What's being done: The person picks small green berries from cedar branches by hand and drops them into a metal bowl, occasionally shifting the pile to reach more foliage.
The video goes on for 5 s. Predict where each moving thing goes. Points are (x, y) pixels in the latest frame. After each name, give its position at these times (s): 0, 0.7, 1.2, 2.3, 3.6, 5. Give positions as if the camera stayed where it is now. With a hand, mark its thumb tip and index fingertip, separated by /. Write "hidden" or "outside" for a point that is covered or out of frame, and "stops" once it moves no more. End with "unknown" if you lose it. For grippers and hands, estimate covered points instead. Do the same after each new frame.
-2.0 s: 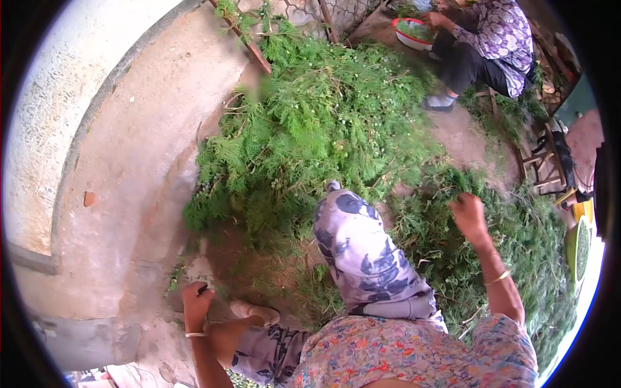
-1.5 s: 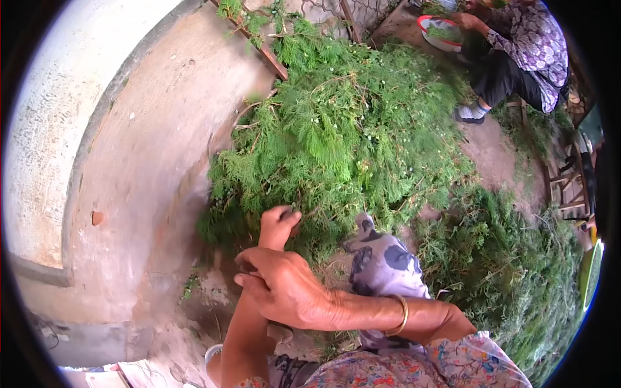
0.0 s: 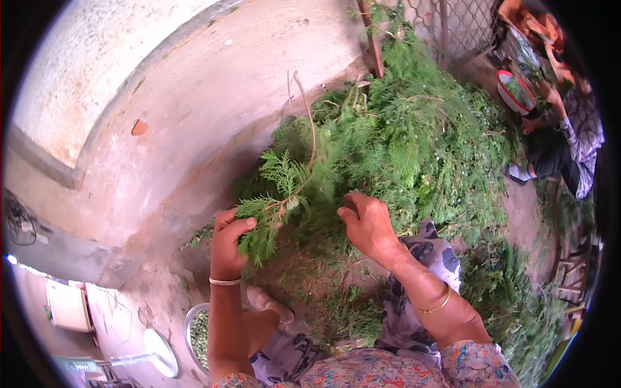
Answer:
cedar branch with green berries: (296, 194) (256, 250) (278, 223) (267, 236) (296, 217) (282, 225)
left hand: (250, 222)/(261, 207) (202, 231)/(222, 226) (244, 230)/(228, 221) (252, 230)/(260, 235) (271, 236)/(259, 225) (264, 230)/(266, 224)
right hand: (342, 209)/(347, 200) (267, 255)/(270, 255) (285, 222)/(292, 223) (270, 234)/(270, 237) (299, 192)/(298, 189) (275, 240)/(270, 231)

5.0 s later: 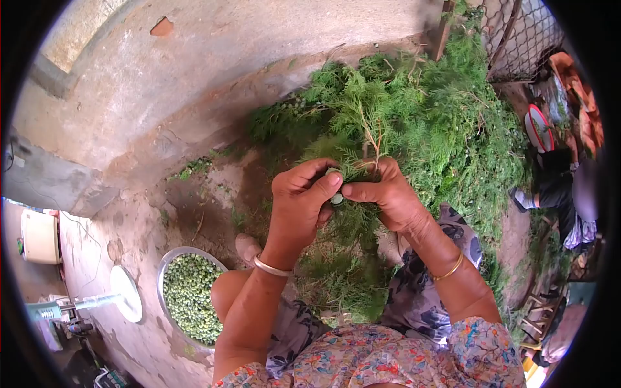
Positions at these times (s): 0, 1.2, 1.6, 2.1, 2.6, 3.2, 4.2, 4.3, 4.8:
cedar branch with green berries: (361, 175) (373, 191) (388, 187) (387, 194) (342, 195) (343, 199) (384, 188) (386, 185) (356, 190)
handful of green berries: (333, 188) (323, 202) hidden hidden hidden hidden (289, 209) (290, 208) (297, 203)
left hand: (336, 175)/(335, 168) (329, 179)/(335, 186) (341, 207)/(344, 203) (383, 218)/(373, 216) (337, 210)/(340, 189) (329, 185)/(324, 184) (292, 179)/(300, 174) (322, 188)/(328, 185) (305, 177)/(308, 165)
right hand: (347, 191)/(340, 178) (377, 160)/(377, 165) (408, 129)/(402, 136) (401, 131)/(390, 129) (348, 178)/(350, 166) (339, 201)/(337, 185) (399, 147)/(400, 175) (399, 147)/(403, 174) (375, 171)/(373, 184)

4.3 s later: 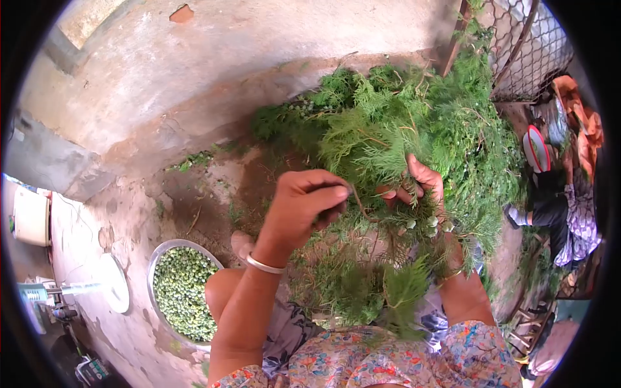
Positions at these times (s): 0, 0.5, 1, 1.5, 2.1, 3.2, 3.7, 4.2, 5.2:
cedar branch with green berries: (396, 189) (369, 191) (392, 195) (391, 200) (372, 190) (393, 180) (388, 184) (389, 185) (402, 184)
handful of green berries: (307, 203) (313, 199) (341, 207) hidden hidden hidden hidden hidden (354, 221)
left hand: (339, 186)/(344, 183) (323, 174)/(327, 163) (363, 207)/(356, 200) (385, 211)/(382, 213) (339, 188)/(335, 188) (386, 227)/(382, 214) (375, 209)/(380, 204) (386, 209)/(386, 210) (356, 196)/(367, 195)
right hand: (411, 154)/(413, 180) (388, 174)/(383, 187) (400, 148)/(386, 171) (384, 151)/(377, 163) (363, 177)/(375, 176) (391, 148)/(390, 159) (389, 150)/(387, 160) (388, 152)/(386, 160) (396, 139)/(390, 153)

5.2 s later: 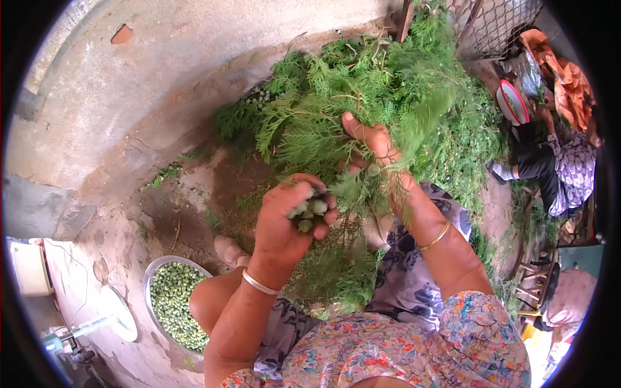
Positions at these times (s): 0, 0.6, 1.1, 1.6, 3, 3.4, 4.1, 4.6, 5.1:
cedar branch with green berries: (361, 160) (328, 169) (324, 178) (377, 158) (394, 297) (396, 277) (392, 304) (396, 286) (462, 231)
handful of green berries: (310, 210) hidden hidden (193, 238) (192, 358) hidden hidden hidden hidden
left hand: (307, 184)/(320, 180) (347, 202)/(342, 190) (346, 203)/(340, 189) (208, 212)/(204, 202) (172, 357)/(185, 357) (190, 378)/(198, 373) (338, 352)/(319, 345) (265, 373)/(273, 371) (189, 352)/(196, 352)
right hand: (345, 113)/(342, 129) (329, 149)/(331, 158) (329, 146)/(333, 162) (424, 106)/(402, 118) (417, 248)/(395, 238) (421, 249)/(400, 226) (417, 238)/(402, 224) (456, 245)/(431, 236) (475, 225)/(467, 215)

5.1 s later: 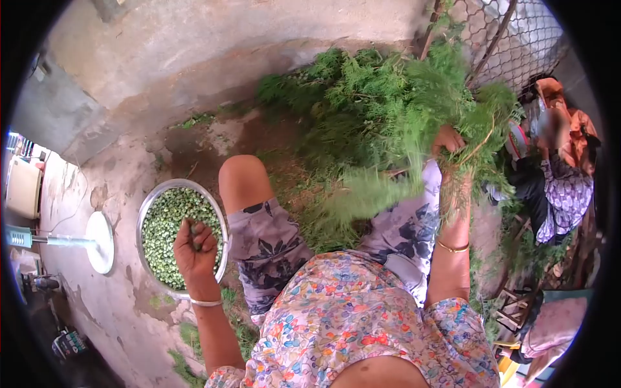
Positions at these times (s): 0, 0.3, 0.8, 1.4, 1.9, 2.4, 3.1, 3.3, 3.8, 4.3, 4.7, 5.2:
cedar branch with green berries: (437, 145) (460, 176) (452, 185) hidden hidden hidden hidden hidden hidden hidden hidden hidden
small cedar sprig with berries: hidden hidden hidden hidden hidden hidden (173, 255) (190, 260) (200, 252) (202, 258) hidden hidden
left hand: (182, 222)/(189, 224) (214, 262)/(218, 261) (221, 256)/(226, 256) (198, 255)/(203, 258) (175, 237)/(171, 239) (179, 222)/(175, 223) (169, 254)/(169, 251) (184, 257)/(186, 254) (193, 257)/(194, 250) (194, 260)/(199, 256) (237, 305)/(237, 301) (201, 232)/(198, 230)
right hand: (444, 135)/(441, 137) (469, 150)/(461, 137) (473, 209)/(465, 209) (472, 277)/(475, 275) (471, 231)/(472, 229) (459, 224)/(460, 216) (240, 188)/(229, 174) (194, 259)/(186, 242) (204, 251)/(205, 245) (206, 254)/(208, 249) (199, 240)/(199, 246) (191, 247)/(198, 252)

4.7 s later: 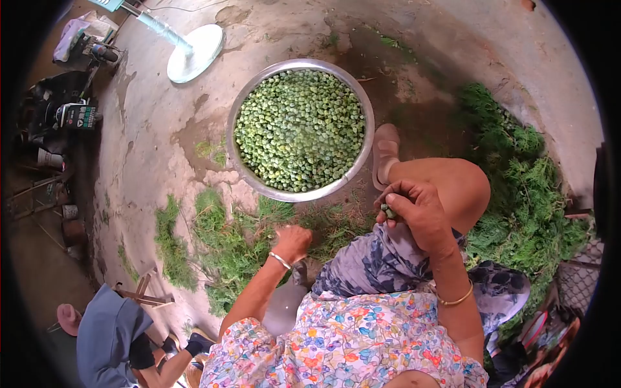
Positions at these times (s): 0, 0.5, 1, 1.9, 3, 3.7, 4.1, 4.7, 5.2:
small cedar sprig with berries: hidden hidden (336, 127) (368, 192) hidden hidden hidden hidden hidden
left hand: (301, 242)/(303, 238) (341, 151)/(339, 146) (348, 137)/(344, 137) (346, 177)/(356, 188) (320, 256)/(318, 258) (456, 147)/(449, 150) (505, 178)/(500, 169) (492, 182)/(486, 172) (493, 177)/(486, 169)
right hand: (390, 197)/(382, 202) (378, 197)/(378, 208) (373, 199)/(375, 211) (371, 202)/(368, 186) (467, 191)/(451, 167) (456, 319)/(450, 321) (450, 304)/(445, 307) (465, 290)/(463, 293) (467, 297)/(471, 294)

